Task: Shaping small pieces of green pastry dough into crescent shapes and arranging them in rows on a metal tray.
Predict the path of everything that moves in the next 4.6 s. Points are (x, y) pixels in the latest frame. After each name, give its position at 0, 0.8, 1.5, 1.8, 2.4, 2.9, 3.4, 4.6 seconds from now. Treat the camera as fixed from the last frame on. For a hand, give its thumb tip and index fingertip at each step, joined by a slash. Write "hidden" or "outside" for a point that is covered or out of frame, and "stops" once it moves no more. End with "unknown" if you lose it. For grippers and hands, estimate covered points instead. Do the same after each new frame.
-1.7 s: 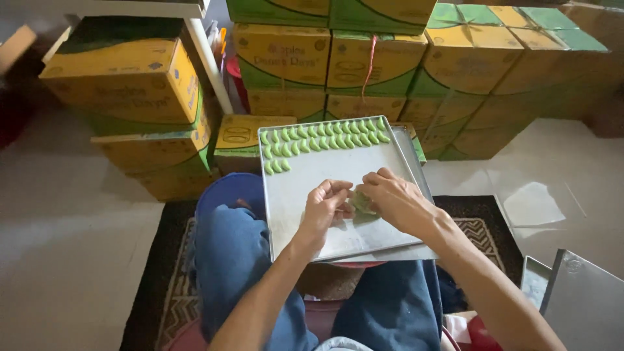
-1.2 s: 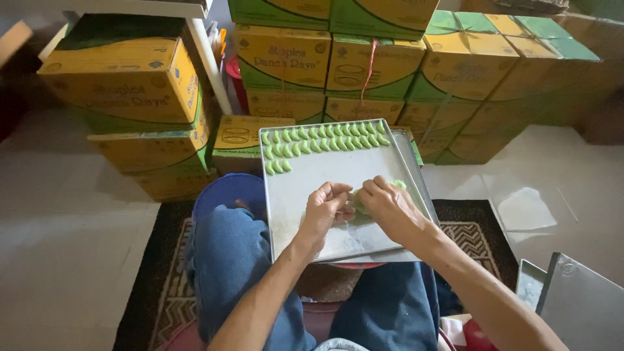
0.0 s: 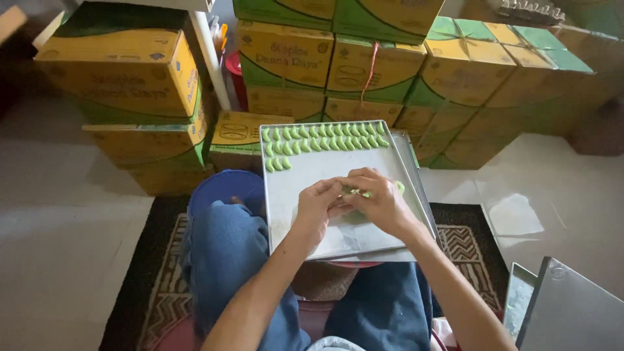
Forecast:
left hand: (341, 183)/(346, 179) (342, 183)/(351, 177) (345, 181)/(354, 183) (341, 186)/(345, 181) (345, 184)/(350, 186) (343, 184)/(354, 194) (345, 185)/(351, 186) (341, 180)/(359, 197)
right hand: (347, 198)/(340, 182) (346, 196)/(341, 185) (347, 193)/(344, 186) (365, 183)/(366, 179) (364, 189)/(363, 179) (348, 195)/(344, 187) (367, 185)/(365, 180) (351, 199)/(347, 188)

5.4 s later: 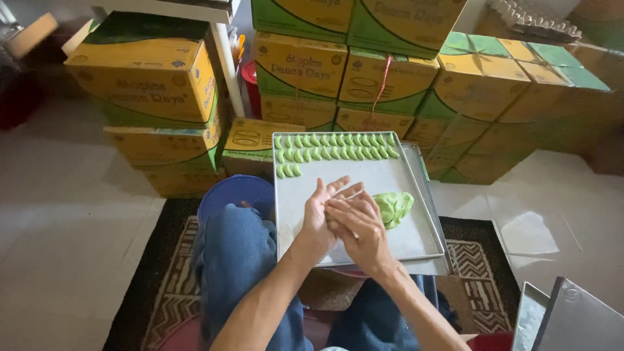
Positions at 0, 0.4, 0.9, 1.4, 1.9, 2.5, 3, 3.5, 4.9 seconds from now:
small green dough piece: hidden hidden hidden hidden (325, 215) (325, 212) (328, 211) (345, 193) (306, 170)
left hand: (320, 176)/(350, 177) (310, 177)/(345, 177) (307, 179)/(342, 173) (310, 179)/(346, 174) (304, 177)/(344, 174) (303, 176)/(341, 173) (303, 174)/(339, 170) (334, 182)/(348, 186) (351, 217)/(359, 213)
right hand: (328, 221)/(325, 209) (326, 233)/(321, 206) (333, 241)/(322, 220) (336, 236)/(325, 211) (333, 253)/(323, 210) (331, 244)/(325, 201) (334, 220)/(335, 198) (350, 199)/(348, 189) (305, 168)/(302, 163)

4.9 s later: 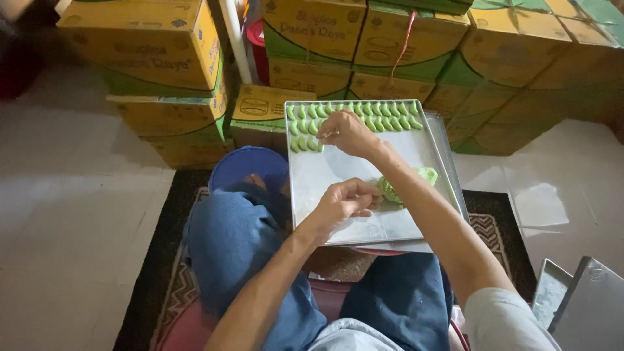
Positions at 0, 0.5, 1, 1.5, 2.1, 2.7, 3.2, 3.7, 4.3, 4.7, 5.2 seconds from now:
left hand: (373, 196)/(380, 191) (373, 193)/(380, 189) (371, 195)/(376, 190) (372, 193)/(377, 190) (390, 175)/(395, 170) (379, 186)/(389, 185) (376, 187)/(387, 186) (399, 166)/(396, 171) (384, 167)/(391, 163) stops
right hand: (320, 142)/(317, 136) (321, 149)/(321, 138) (316, 150)/(315, 141) (338, 132)/(339, 130) (406, 185)/(400, 178) (406, 182)/(401, 181) (408, 185)/(404, 182) (408, 180)/(406, 166) (399, 177)/(398, 165) (402, 174)/(400, 163) (396, 177)/(398, 159)

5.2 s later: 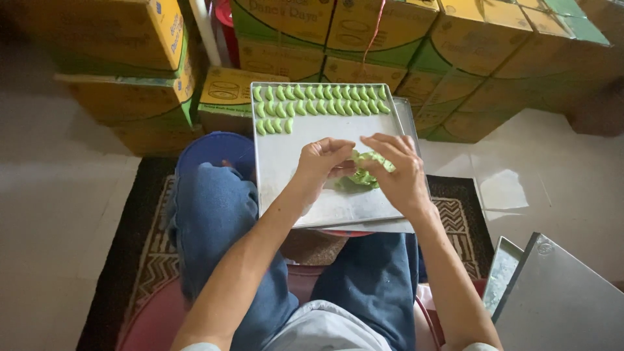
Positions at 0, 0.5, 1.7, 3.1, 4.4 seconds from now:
left hand: (351, 150)/(352, 146) (353, 147)/(360, 145) (350, 140)/(358, 158) (298, 126)/(331, 123) (294, 123)/(333, 122)
right hand: (360, 159)/(362, 140) (355, 152)/(353, 141) (345, 161)/(353, 137) (315, 201)/(311, 164) (316, 199)/(313, 154)

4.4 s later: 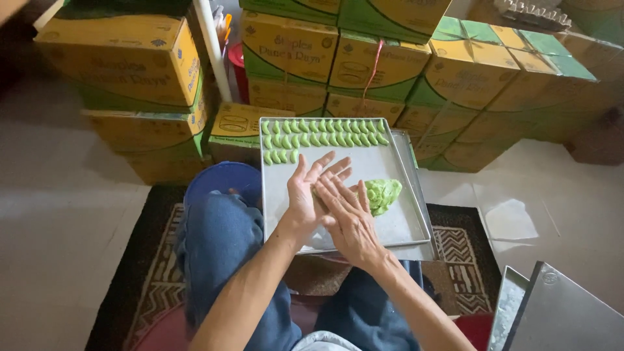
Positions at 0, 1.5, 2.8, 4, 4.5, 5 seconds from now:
small green dough piece: hidden (344, 181) (350, 178) (302, 155) stops
left hand: (299, 154)/(335, 153) (342, 171)/(345, 175) (343, 172)/(349, 171) (327, 197)/(336, 192) stops
right hand: (319, 224)/(316, 182) (349, 185)/(346, 174) (349, 185)/(351, 170) (305, 153)/(301, 147) (298, 152)/(294, 145) (293, 161)/(294, 152)

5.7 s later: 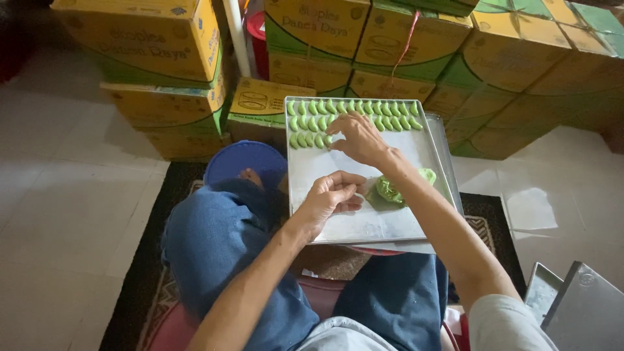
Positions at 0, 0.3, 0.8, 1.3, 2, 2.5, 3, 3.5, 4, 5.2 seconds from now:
left hand: (357, 186)/(365, 181) (360, 185)/(368, 181) (374, 181)/(382, 175) (382, 173)/(391, 169) (384, 178)/(394, 175) (385, 182)/(394, 176) (385, 182)/(393, 177) (384, 183)/(393, 177) (382, 169)/(390, 165) (382, 166)/(382, 162)
right hand: (331, 148)/(328, 132) (330, 149)/(327, 133) (391, 187)/(392, 182) (399, 190)/(402, 185) (403, 181)/(398, 181) (407, 185)/(397, 173) (406, 181)/(402, 178) (407, 182)/(402, 177) (409, 174)/(407, 159) (402, 170)/(398, 152)

